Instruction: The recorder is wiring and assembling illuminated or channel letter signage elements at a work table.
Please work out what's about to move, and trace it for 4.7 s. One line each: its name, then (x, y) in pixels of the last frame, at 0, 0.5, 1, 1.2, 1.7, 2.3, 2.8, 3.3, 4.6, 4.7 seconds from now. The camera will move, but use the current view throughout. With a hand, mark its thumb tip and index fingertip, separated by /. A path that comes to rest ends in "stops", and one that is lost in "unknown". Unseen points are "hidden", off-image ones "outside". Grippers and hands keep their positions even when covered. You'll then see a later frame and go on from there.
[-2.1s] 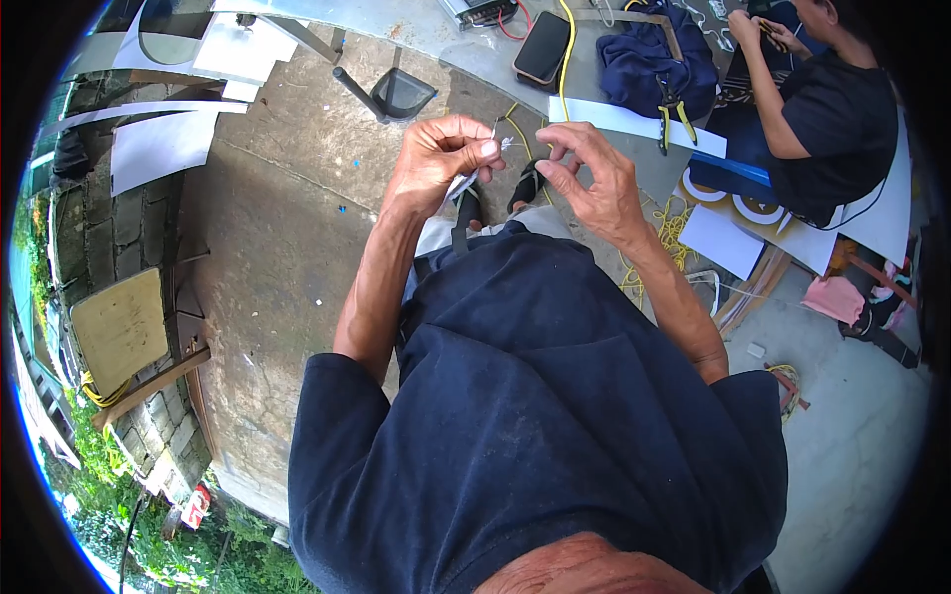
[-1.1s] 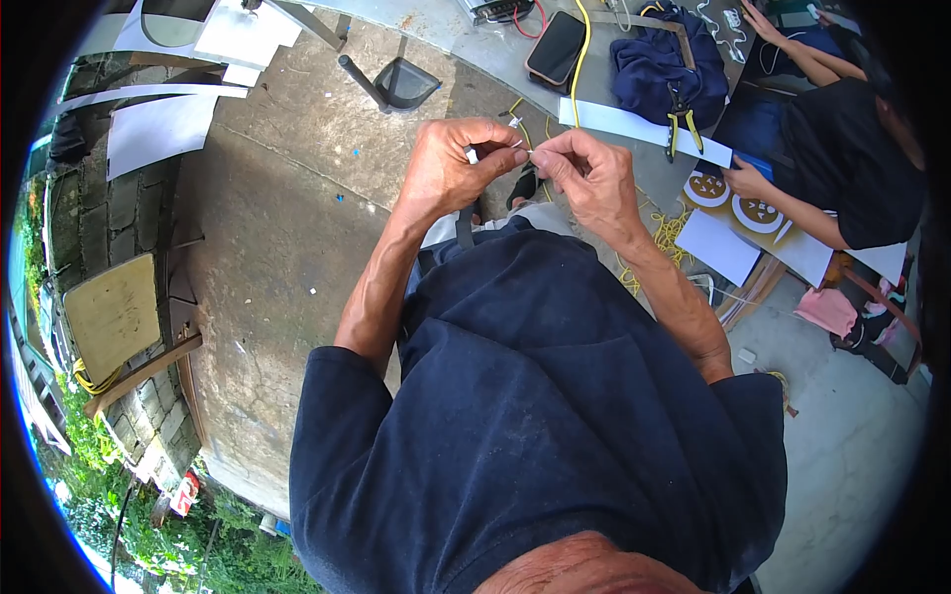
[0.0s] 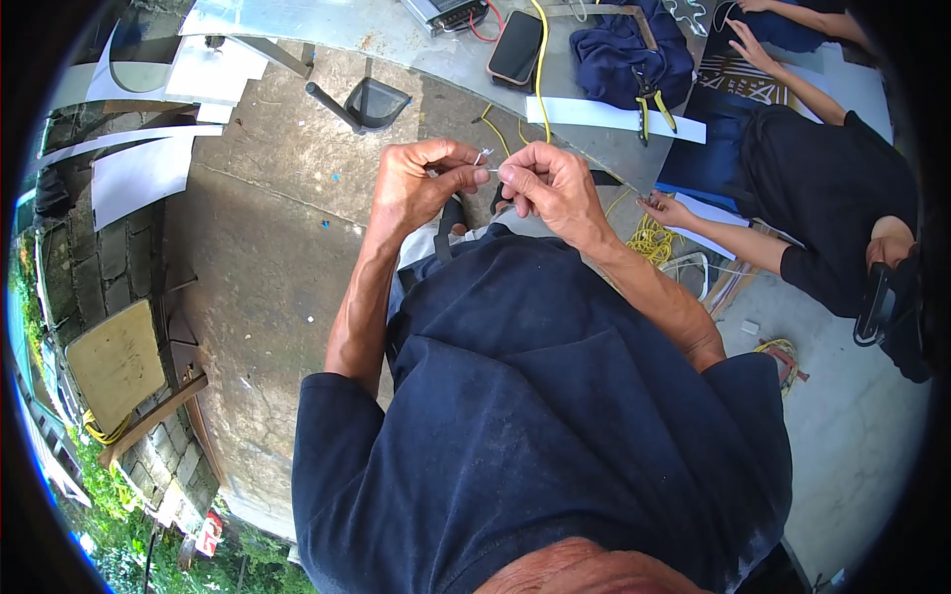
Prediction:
white LED module string: (444, 172) (423, 172) (359, 125) (346, 94) (337, 17) (620, 76) (621, 94) (598, 82) (618, 71) (607, 80)
red power lead with clip: (489, 33) (489, 33) (489, 33) (489, 33) outside (566, 8) (549, 39) (539, 41) (555, 24) (545, 31)
left hand: (483, 173)/(480, 161) (435, 154)/(435, 145) (348, 125)/(340, 122) (321, 95)/(315, 93) (310, 7)/(312, 1) (640, 73)/(640, 63) (616, 119)/(614, 115) (590, 102)/(585, 101) (620, 114)/(616, 112) (603, 106)/(600, 103)
right hand: (504, 171)/(506, 175) (502, 48)/(498, 50) outside outside outside outside (621, 54)/(609, 44) (604, 70)/(595, 56) (618, 27)/(601, 17) (612, 49)/(596, 39)

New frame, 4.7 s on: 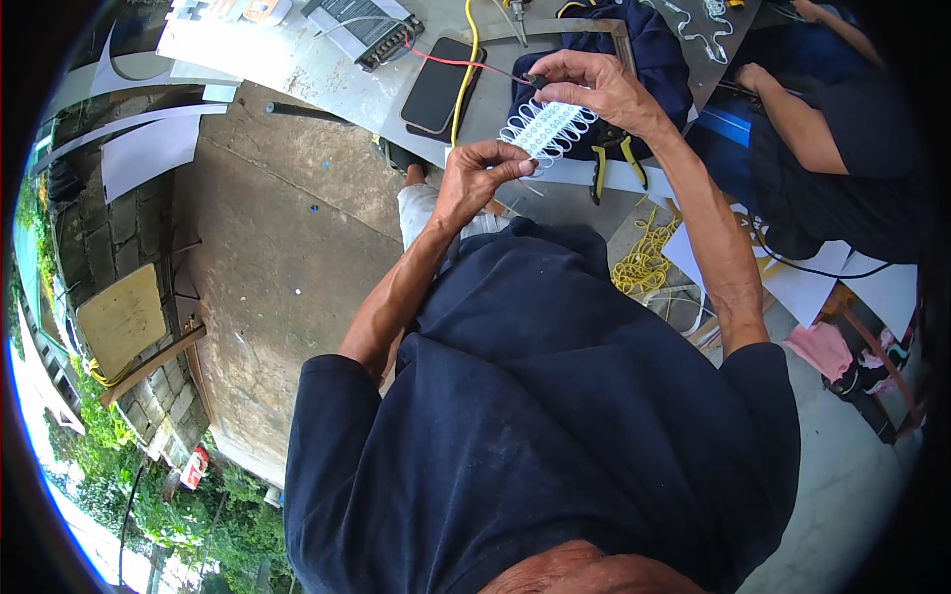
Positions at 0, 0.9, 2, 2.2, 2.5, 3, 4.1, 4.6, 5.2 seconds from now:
white LED module string: (545, 128) (524, 118) (514, 114) (514, 114) (515, 113) (516, 111) (517, 116) (510, 111) (511, 108)
left hand: (531, 164)/(531, 158) (510, 127)/(503, 124) (515, 133)/(512, 131) (520, 143)/(513, 131) (517, 144)/(507, 127) (517, 142)/(506, 129) (508, 124)/(503, 120) (510, 127)/(506, 120) (490, 110)/(482, 107)
right hand: (545, 93)/(532, 75) (554, 105)/(543, 83) (525, 127)/(529, 120) (526, 128)/(530, 122) (525, 130)/(532, 124) (526, 127)/(533, 122) (522, 111)/(517, 95) (514, 111)/(519, 107) (520, 82)/(518, 76)

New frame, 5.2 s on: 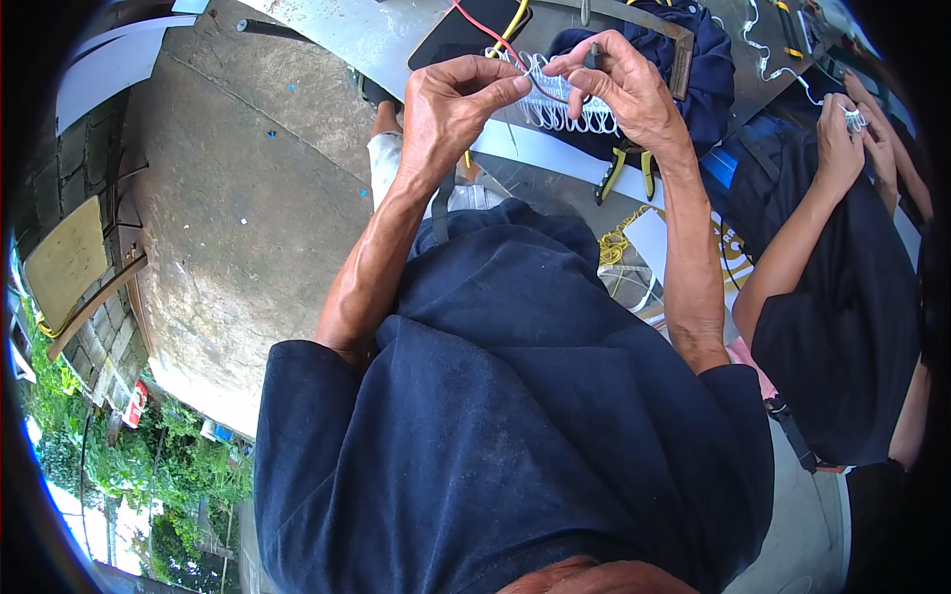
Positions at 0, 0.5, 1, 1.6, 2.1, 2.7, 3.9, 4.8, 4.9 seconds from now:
right hand: (573, 69)/(568, 57) (576, 72)/(565, 46) (572, 73)/(567, 56) (571, 77)/(565, 58) (569, 79)/(564, 59) (570, 80)/(566, 60) (570, 84)/(568, 65) (589, 67)/(589, 43) (591, 71)/(592, 48)

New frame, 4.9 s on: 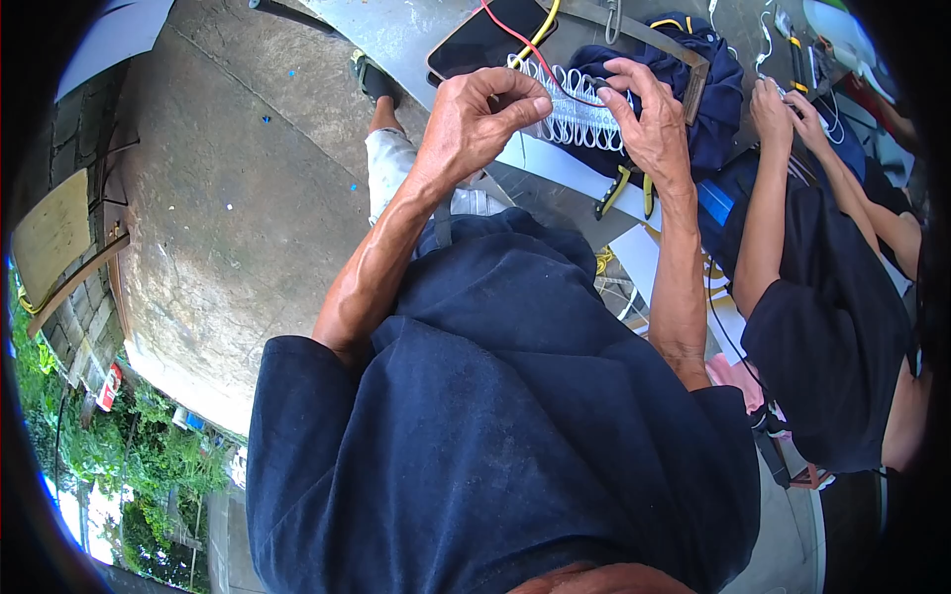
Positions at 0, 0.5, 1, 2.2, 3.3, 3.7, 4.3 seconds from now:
left hand: (551, 107)/(541, 102) (549, 114)/(541, 109) (551, 133)/(555, 118) (550, 135)/(547, 121) (545, 146)/(552, 132) (542, 134)/(545, 121) (550, 111)/(543, 98)
right hand: (608, 90)/(611, 67) (569, 123)/(576, 104) (571, 132)/(577, 127) (592, 144)/(599, 126) (563, 147)/(562, 148) (612, 119)/(607, 120) (620, 74)/(628, 73)

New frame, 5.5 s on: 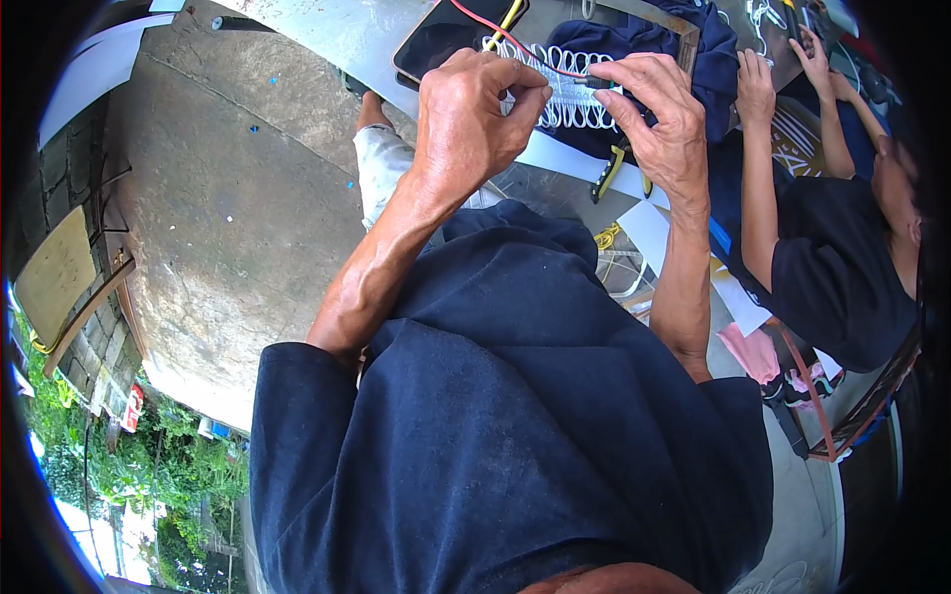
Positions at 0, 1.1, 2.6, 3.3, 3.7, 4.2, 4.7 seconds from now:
white LED module string: (562, 92) (558, 93) (553, 98) (579, 95) (587, 96) (588, 95) (589, 88)
red power lead with clip: (511, 39) (508, 40) (508, 30) (506, 32) (504, 28) stops
left hand: (542, 92)/(541, 78) (540, 96)/(539, 84) (541, 105)/(533, 91) (532, 81)/(523, 77) (524, 72)/(522, 69) (518, 74)/(520, 68) (509, 74)/(515, 71)
right hand: (599, 97)/(597, 69) (591, 100)/(585, 71) (564, 109)/(562, 82) (532, 206)/(523, 187) (549, 152)/(532, 119) (539, 131)/(534, 113) (541, 112)/(556, 93)

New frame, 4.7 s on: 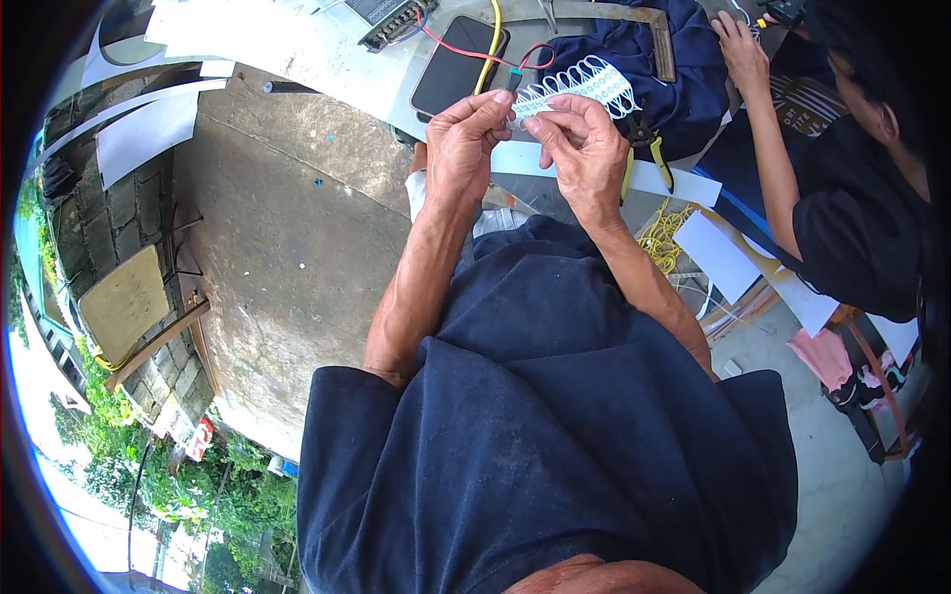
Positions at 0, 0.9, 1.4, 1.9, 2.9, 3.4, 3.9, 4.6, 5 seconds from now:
left hand: (501, 97)/(508, 94) (516, 103)/(518, 102) (499, 98)/(505, 95) (499, 104)/(507, 100) (516, 122)/(528, 121) stops
right hand: (533, 122)/(544, 104) (571, 129)/(574, 139) (579, 140)/(569, 137) (537, 138)/(536, 126) (553, 144)/(554, 133) (556, 147)/(558, 139) stops

